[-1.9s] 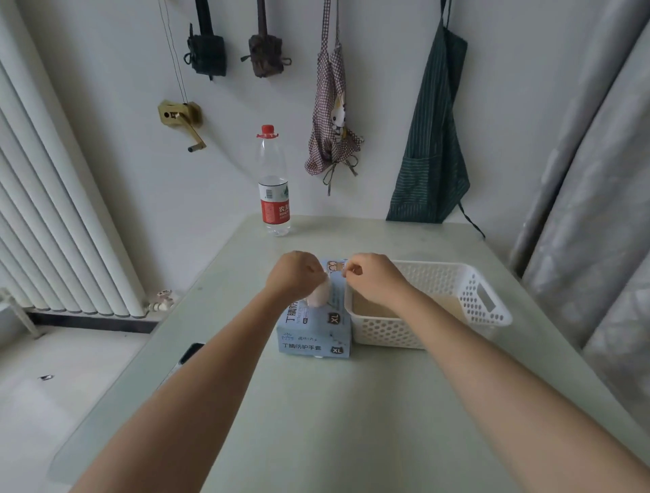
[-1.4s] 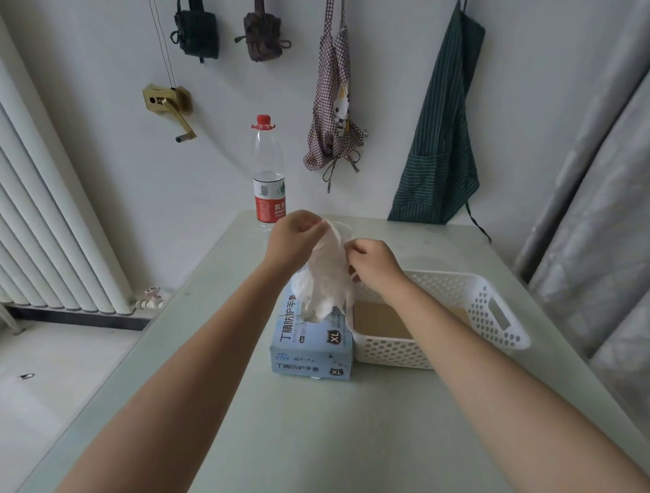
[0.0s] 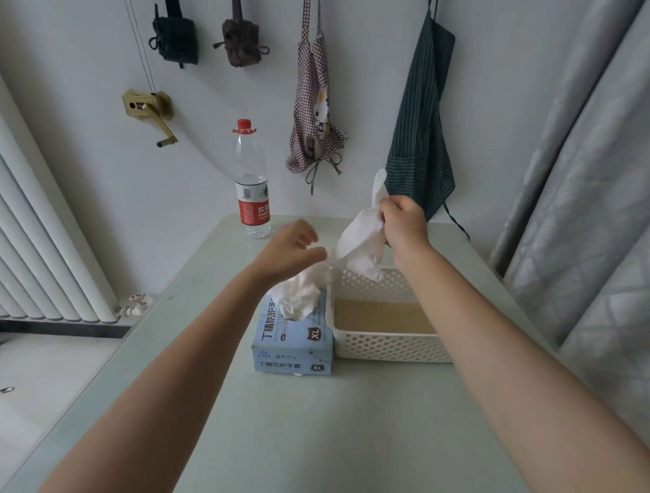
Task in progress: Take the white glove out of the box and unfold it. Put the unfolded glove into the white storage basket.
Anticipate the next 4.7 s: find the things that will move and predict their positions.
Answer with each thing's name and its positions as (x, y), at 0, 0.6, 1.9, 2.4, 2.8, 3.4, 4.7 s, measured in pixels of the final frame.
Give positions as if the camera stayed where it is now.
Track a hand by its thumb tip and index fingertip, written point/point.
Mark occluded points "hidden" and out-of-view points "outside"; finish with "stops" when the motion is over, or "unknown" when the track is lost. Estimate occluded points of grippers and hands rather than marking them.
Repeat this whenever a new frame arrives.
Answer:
white glove: (361, 236) (397, 268) (489, 273) (462, 264) (434, 256) (452, 312) (441, 315)
left hand: (327, 253)/(316, 240) (352, 232)/(352, 239) (407, 255)/(415, 261) (411, 282)/(409, 280) (388, 247)/(375, 244) (411, 330)/(404, 305) (297, 267)/(296, 268)
right hand: (387, 204)/(380, 211) (415, 242)/(412, 248) (452, 217)/(447, 230) (450, 195)/(448, 206) (468, 241)/(459, 245) (475, 294)/(468, 286) (321, 260)/(320, 263)

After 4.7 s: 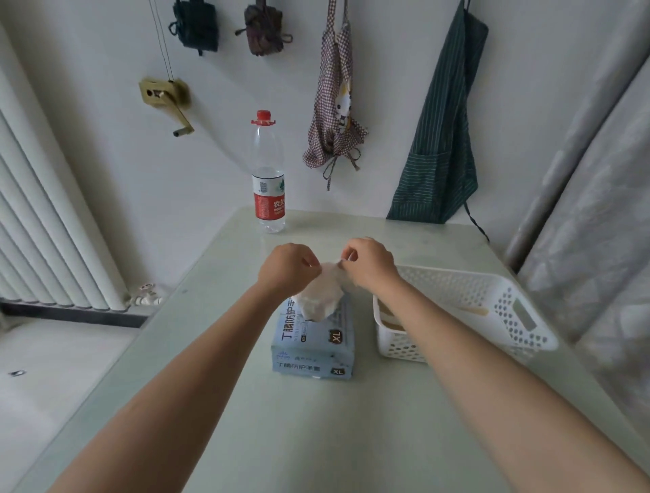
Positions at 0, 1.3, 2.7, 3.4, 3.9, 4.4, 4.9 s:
white glove: (321, 290) (320, 267) (441, 255) (437, 267) (445, 292) (480, 321) (459, 322)
left hand: (318, 266)/(317, 267) (320, 216)/(316, 230) (344, 224)/(346, 230) (390, 257)/(401, 266) (409, 269)/(404, 260) (431, 328)/(427, 309) (389, 263)/(395, 264)
right hand: (342, 259)/(341, 262) (321, 254)/(344, 247) (408, 196)/(407, 209) (436, 182)/(448, 188) (472, 271)/(467, 270) (499, 299)/(492, 294) (465, 274)/(455, 262)

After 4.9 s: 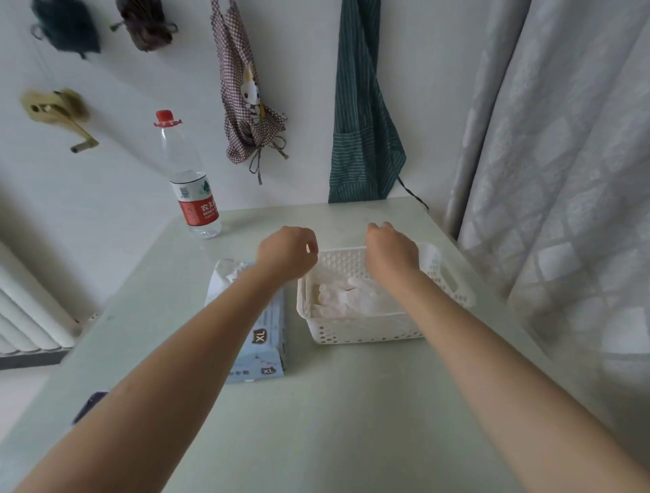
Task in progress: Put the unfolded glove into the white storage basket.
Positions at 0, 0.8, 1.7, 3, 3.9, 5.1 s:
white glove: (227, 274) (209, 298) (224, 269) (269, 261) (312, 254) (387, 295)
left hand: (310, 250)/(317, 251) (228, 287)/(232, 279) (231, 252)/(231, 257) (265, 230)/(280, 220) (291, 262)/(284, 270) (373, 306)/(359, 296)
right hand: (384, 249)/(374, 238) (249, 277)/(249, 280) (261, 213)/(264, 218) (263, 198)/(267, 206) (323, 198)/(328, 209) (438, 272)/(425, 270)

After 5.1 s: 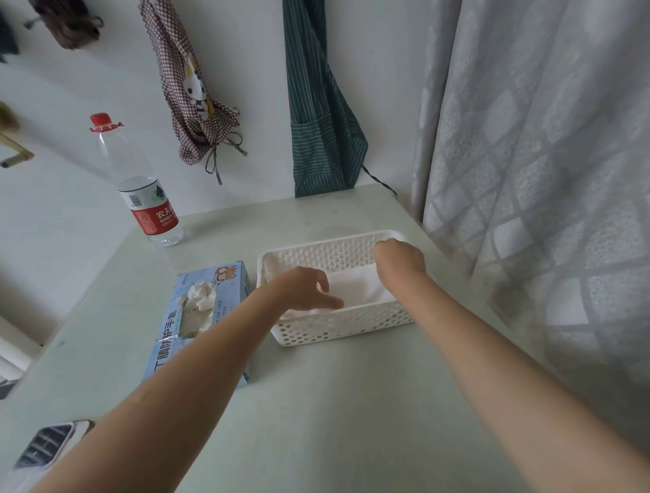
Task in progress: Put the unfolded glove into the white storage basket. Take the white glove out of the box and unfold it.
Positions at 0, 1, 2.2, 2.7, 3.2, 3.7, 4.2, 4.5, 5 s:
white glove: (200, 300) (200, 300) (195, 298) (184, 271) (180, 273) (174, 271) (185, 277) (205, 291) (209, 285)
blue glove box: (196, 327) (196, 327) (196, 327) (201, 344) (187, 354) (209, 330) stops
left hand: (337, 300)/(324, 291) (199, 267)/(205, 269) (192, 301)/(189, 289) (204, 287)/(194, 269) (157, 252)/(167, 259) (159, 228)/(163, 240) (141, 245)/(150, 240) (185, 261)/(202, 251) (200, 298)/(193, 291)
right hand: (400, 259)/(387, 258) (257, 252)/(254, 254) (198, 267)/(196, 273) (196, 231)/(191, 237) (171, 341)/(202, 318) (171, 315)/(198, 292) (197, 253)/(199, 262) (197, 253)/(192, 266) (226, 231)/(231, 241)

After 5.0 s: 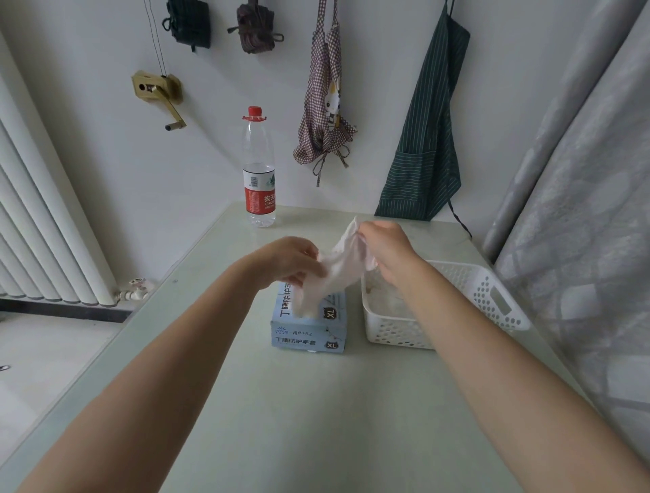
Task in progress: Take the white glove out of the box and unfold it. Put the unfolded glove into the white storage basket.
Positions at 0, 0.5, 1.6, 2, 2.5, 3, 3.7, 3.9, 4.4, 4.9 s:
white glove: (335, 266) (341, 270) (375, 256) (403, 273) (440, 302) (450, 301) (442, 302) (396, 300) stops
white glove: hidden (313, 267) (313, 267) (313, 267) (313, 267) (313, 267) (313, 267) (313, 267) (316, 266) (320, 248)
left hand: (321, 275)/(316, 268) (341, 230)/(335, 235) (348, 257)/(348, 257) (372, 246)/(365, 237) (406, 301)/(403, 298) (396, 284)/(388, 290) (411, 316)/(399, 302) (399, 262)/(394, 266) (297, 260)/(302, 247) (315, 241)/(312, 238)
right hand: (358, 226)/(363, 235) (349, 223)/(350, 227) (394, 207)/(393, 210) (439, 265)/(433, 263) (474, 290)/(473, 277) (486, 291)/(477, 278) (448, 306)/(451, 306) (430, 275)/(430, 281) (334, 271)/(336, 261) (336, 211)/(332, 219)

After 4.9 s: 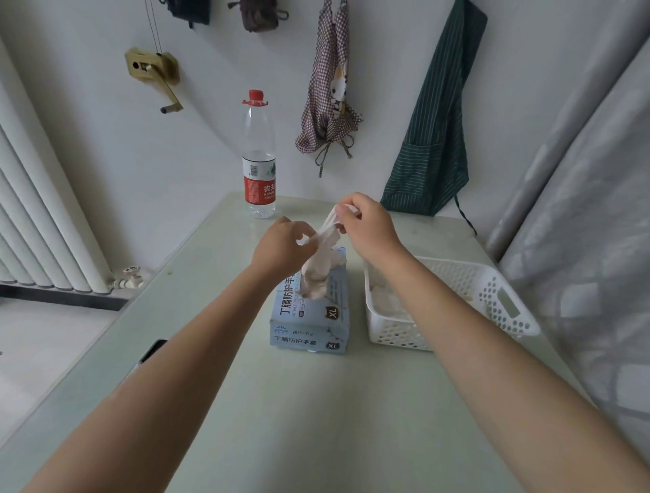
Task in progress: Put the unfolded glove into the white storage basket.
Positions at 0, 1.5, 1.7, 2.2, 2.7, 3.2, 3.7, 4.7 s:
white glove: (323, 244) (314, 239) (341, 245) (365, 246) (375, 263) (417, 295) (437, 306) (448, 306)
left hand: (318, 237)/(315, 234) (287, 207)/(295, 208) (301, 208)/(311, 211) (353, 223)/(359, 227) (353, 235)/(351, 241) (394, 256)/(403, 258) (404, 312)/(409, 298) (421, 315)/(417, 303)
right hand: (342, 205)/(337, 214) (348, 253)/(353, 252) (361, 220)/(369, 218) (371, 180)/(375, 188) (427, 223)/(424, 228) (467, 268)/(476, 279) (487, 281)/(487, 277) (502, 290)/(494, 273)

